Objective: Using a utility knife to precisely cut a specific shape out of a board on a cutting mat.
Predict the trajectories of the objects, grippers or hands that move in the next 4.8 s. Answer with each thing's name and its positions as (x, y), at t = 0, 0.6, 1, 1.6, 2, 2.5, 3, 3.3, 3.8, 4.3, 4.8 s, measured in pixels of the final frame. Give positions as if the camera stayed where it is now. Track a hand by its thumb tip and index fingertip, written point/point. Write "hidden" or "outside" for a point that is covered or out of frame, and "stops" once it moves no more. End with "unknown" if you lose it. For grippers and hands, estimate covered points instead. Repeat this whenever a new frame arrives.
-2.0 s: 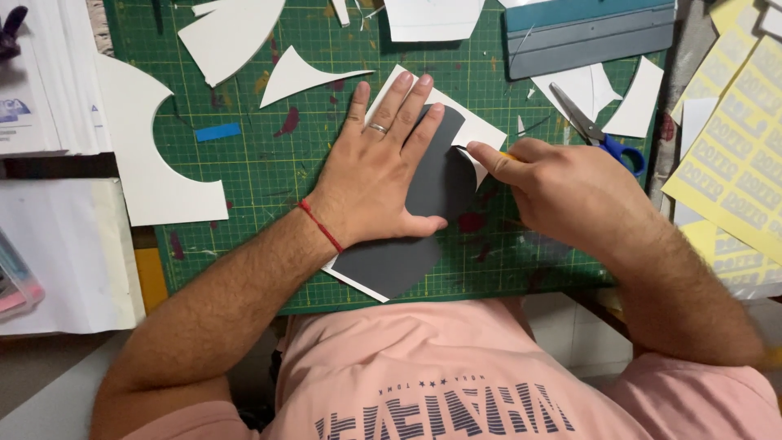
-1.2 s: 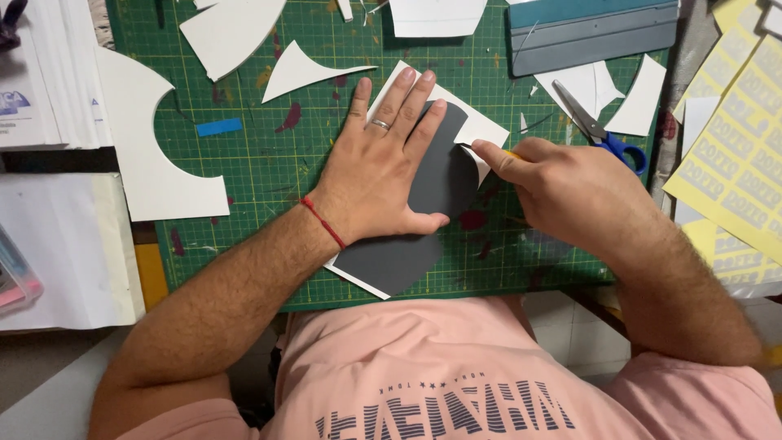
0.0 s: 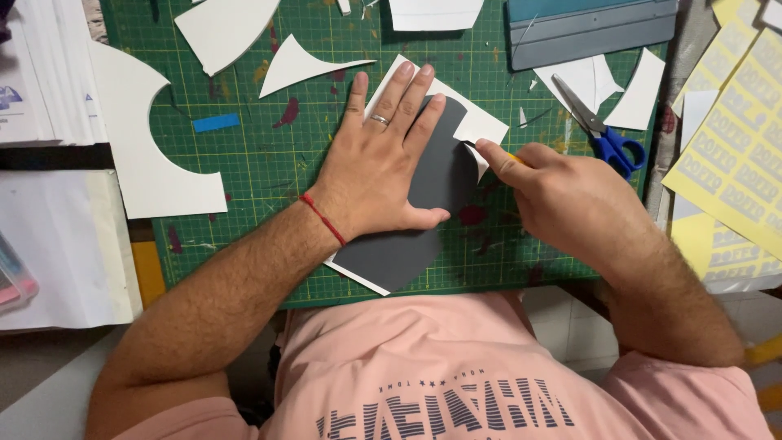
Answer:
yellow utility knife: (514, 159) (515, 162) (516, 164) (515, 168) (517, 172) (517, 176) (517, 181) (516, 183) (512, 188) (509, 195) (506, 200)
right hand: (532, 183)/(483, 144) (529, 186)/(484, 146) (528, 189)/(486, 148) (526, 193)/(486, 150) (526, 196)/(489, 152) (524, 203)/(488, 157) (519, 208)/(489, 159) (511, 206)/(490, 159) (510, 208)/(491, 161) (511, 214)/(492, 164) (505, 220)/(491, 168)

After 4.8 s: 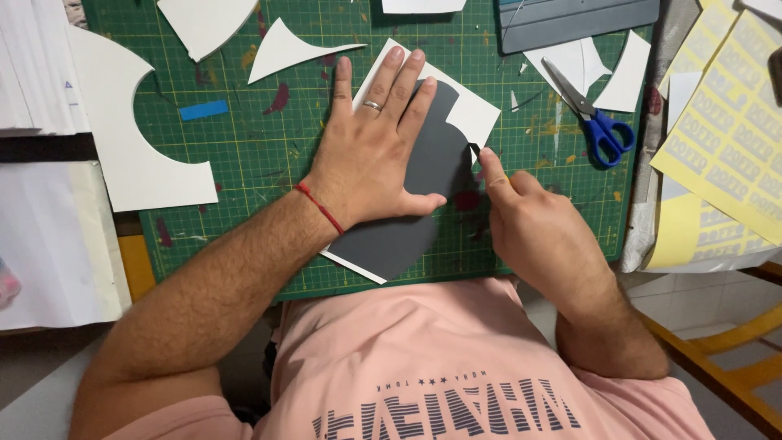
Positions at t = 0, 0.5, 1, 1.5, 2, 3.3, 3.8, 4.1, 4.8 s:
yellow utility knife: (500, 185) (497, 190) (494, 195) (491, 203) (489, 207) (480, 213) (475, 216) (472, 218) (464, 225)
right hand: (499, 205)/(484, 153) (496, 211)/(488, 154) (490, 219)/(487, 157) (489, 222)/(483, 159) (488, 225)/(483, 162) (475, 235)/(484, 171) (469, 237)/(483, 173) (463, 238)/(482, 176) (451, 244)/(480, 181)

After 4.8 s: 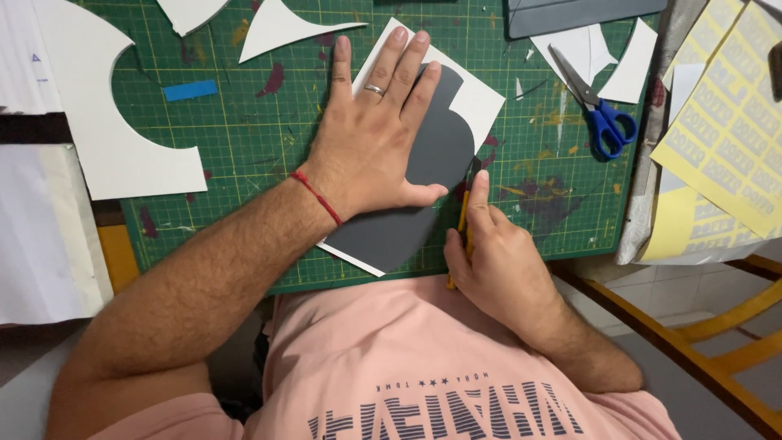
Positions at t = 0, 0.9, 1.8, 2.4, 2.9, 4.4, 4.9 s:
white board with dark gray shape: (412, 155) (392, 141) stops
yellow utility knife: (464, 216) (507, 106) (495, 90) (493, 89) (496, 94) (500, 108) (504, 112)
white curved triangular scrap: (280, 27) (264, 29) stops
left hand: (443, 193)/(437, 62) (432, 170)/(409, 37) stops
right hand: (451, 236)/(481, 172) (505, 120)/(473, 99) (512, 107)/(453, 86) (515, 106)/(449, 82) (521, 109)/(452, 87) (514, 126)/(461, 91) (524, 137)/(466, 95)

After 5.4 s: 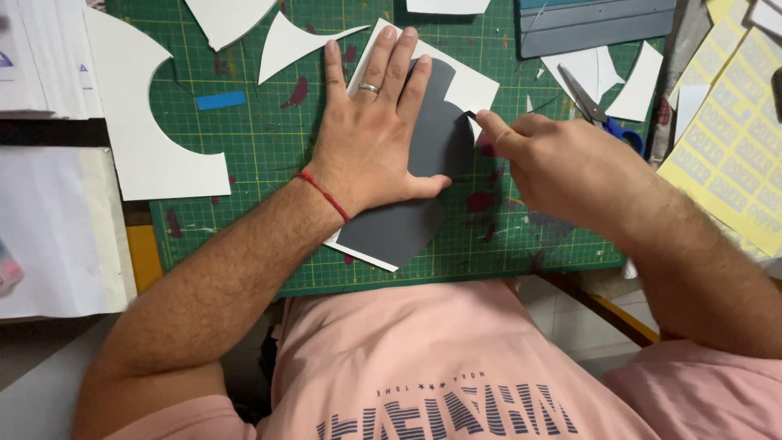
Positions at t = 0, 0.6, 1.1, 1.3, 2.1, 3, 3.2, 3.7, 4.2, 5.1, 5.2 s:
white board with dark gray shape: (406, 150) (406, 150) (412, 183) stops
yellow utility knife: (514, 133) (517, 138) (510, 118) (506, 115) (505, 116) (505, 121) (506, 124) (507, 127) (508, 132) (509, 145) (508, 147)
white curved triangular scrap: (288, 44) (288, 44) (241, 59) stops
left hand: (446, 183)/(427, 54) (447, 182)/(428, 53) (461, 181)/(384, 95) (460, 181)/(387, 95) (462, 182)/(386, 93) (459, 179)/(419, 75) stops
right hand: (527, 157)/(480, 115) (511, 158)/(481, 122) (519, 123)/(492, 105) (507, 114)/(478, 108) (506, 115)/(479, 109) (530, 139)/(477, 106) (531, 149)/(477, 109) (535, 149)/(477, 109) (529, 157)/(483, 114) (531, 172)/(488, 121) (524, 174)/(489, 122)

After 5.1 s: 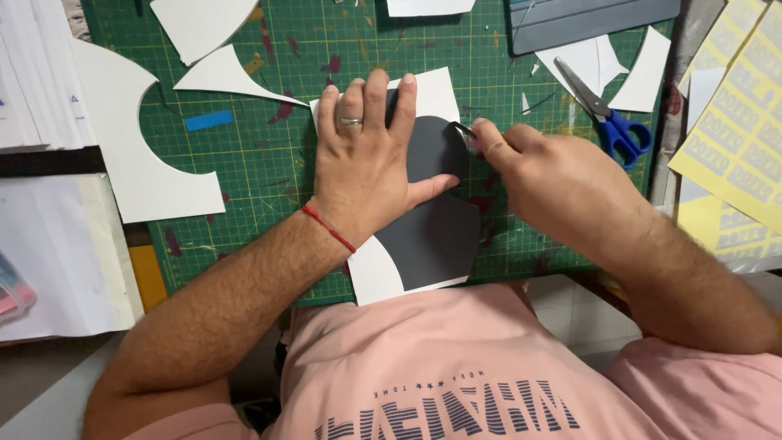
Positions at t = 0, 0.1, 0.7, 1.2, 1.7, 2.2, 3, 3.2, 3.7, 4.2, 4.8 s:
white board with dark gray shape: (406, 187) (406, 187) (406, 187) (406, 187) (406, 187) (406, 187) (407, 168) (431, 132) (444, 152) (437, 145) (429, 137)
yellow utility knife: (503, 145) (503, 147) (504, 154) (503, 164) (500, 170) (498, 174) (649, 209) (635, 209) (521, 195) (516, 160) (508, 148)
left hand: (454, 180)/(404, 80) (454, 180)/(403, 79) (455, 179)/(404, 78) (454, 180)/(404, 79) (455, 181)/(403, 77) (456, 180)/(402, 79) (334, 83)/(320, 79) (341, 158)/(303, 103) (382, 219)/(359, 170) (410, 236)/(384, 172) (426, 263)/(424, 223)
right hand: (528, 172)/(481, 122) (521, 174)/(481, 123) (527, 180)/(487, 129) (521, 190)/(487, 134) (511, 194)/(487, 139) (506, 200)/(489, 143) (611, 202)/(657, 160) (598, 212)/(641, 167) (506, 209)/(521, 160) (504, 181)/(511, 126) (497, 177)/(502, 110)

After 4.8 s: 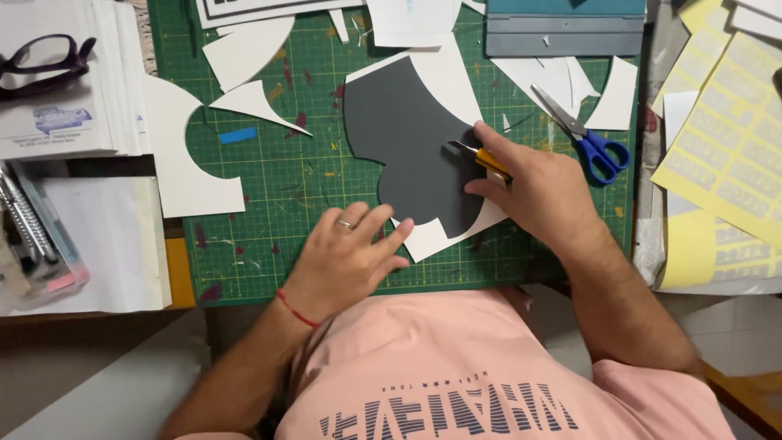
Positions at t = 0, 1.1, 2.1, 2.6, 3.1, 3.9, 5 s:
white board with dark gray shape: (418, 150) (417, 149) (420, 149) (410, 135) stops
yellow utility knife: (487, 160) (484, 163) (497, 164) (498, 214) (488, 210) stops
left hand: (411, 259)/(411, 224) (388, 232)/(382, 191) (422, 256)/(417, 169) (453, 237)/(418, 147) (443, 208)/(449, 141) stops
right hand: (479, 186)/(480, 127) (474, 184)/(472, 127) (485, 189)/(486, 124) (506, 235)/(498, 203) (499, 229)/(479, 201) (499, 236)/(476, 199) (512, 235)/(476, 203)

